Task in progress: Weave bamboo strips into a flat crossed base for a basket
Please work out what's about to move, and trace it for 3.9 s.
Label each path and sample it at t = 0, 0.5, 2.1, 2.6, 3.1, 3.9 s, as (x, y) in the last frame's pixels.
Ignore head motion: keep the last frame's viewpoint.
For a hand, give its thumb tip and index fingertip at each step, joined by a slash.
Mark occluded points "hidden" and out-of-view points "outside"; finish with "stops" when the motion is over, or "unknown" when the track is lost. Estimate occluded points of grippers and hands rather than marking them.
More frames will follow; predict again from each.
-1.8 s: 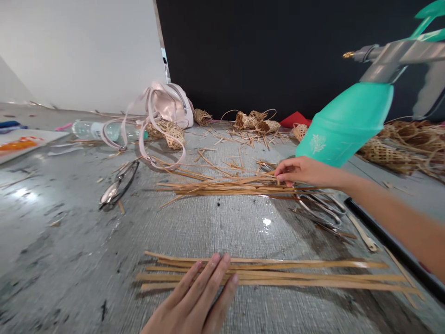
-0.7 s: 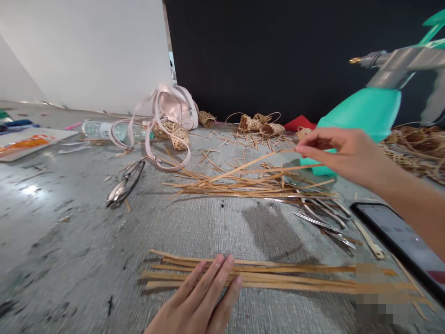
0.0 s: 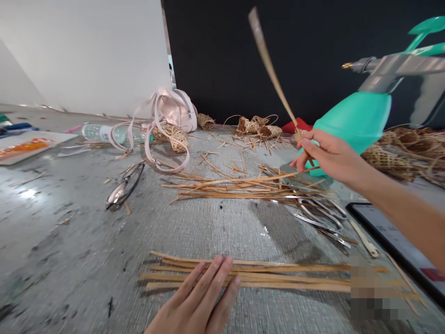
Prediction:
bunch of flat bamboo strips: (271, 276) (271, 276) (271, 276) (260, 272) stops
flat bamboo strip: (277, 87) (270, 86) (246, 254) (250, 253) (249, 254) (250, 259)
left hand: (220, 305)/(239, 281) (206, 300)/(237, 278) unknown
right hand: (297, 140)/(300, 149) (294, 152)/(288, 154) (321, 265)/(289, 231) unknown

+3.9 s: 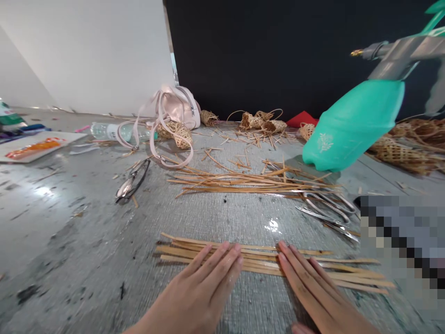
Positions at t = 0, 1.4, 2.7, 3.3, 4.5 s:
bunch of flat bamboo strips: (263, 262) (250, 259) (250, 256) (262, 259) (274, 257)
flat bamboo strip: (254, 248) hidden hidden (246, 246) (265, 245)
left hand: (209, 292)/(244, 263) (216, 274)/(243, 263) (220, 281)/(242, 263) (232, 249)/(245, 223) (257, 187)/(260, 200)
right hand: (290, 308)/(284, 264) (222, 249)/(219, 255) unknown

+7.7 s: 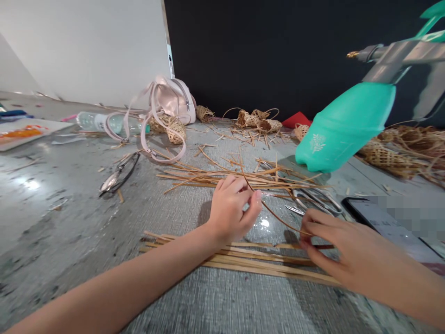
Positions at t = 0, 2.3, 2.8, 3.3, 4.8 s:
bunch of flat bamboo strips: (257, 260) hidden hidden (241, 266) (241, 266)
long bamboo strip: (273, 213) hidden hidden (275, 218) (269, 222)
small woven basket with loop handle: (247, 119) (248, 121) (246, 122) hidden (245, 129)
right hand: (302, 241)/(306, 248) (222, 128)/(224, 124) (234, 115)/(238, 113) unknown

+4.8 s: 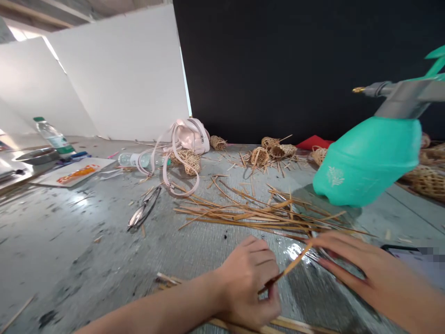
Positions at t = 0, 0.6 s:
long bamboo strip: (282, 275) (289, 283)
left hand: (271, 290)/(269, 293) (279, 298)/(274, 294)
right hand: (323, 263)/(302, 244) (275, 222)/(274, 223)

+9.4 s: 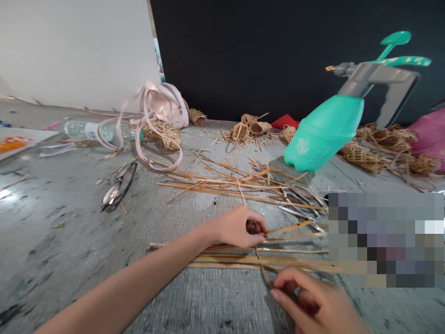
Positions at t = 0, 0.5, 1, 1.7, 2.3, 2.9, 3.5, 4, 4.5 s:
bunch of flat bamboo strips: (254, 257) (254, 257) (254, 257) (250, 256) (246, 256) stops
long bamboo strip: (271, 232) (273, 240) (274, 246) hidden hidden hidden hidden hidden hidden
left hand: (271, 242)/(266, 241) (268, 244)/(268, 244) (265, 229)/(264, 236) (229, 287)/(233, 261) (226, 285)/(234, 261) (222, 291)/(240, 268) (232, 293)/(231, 264) (217, 278)/(233, 262) (229, 298)/(229, 259)

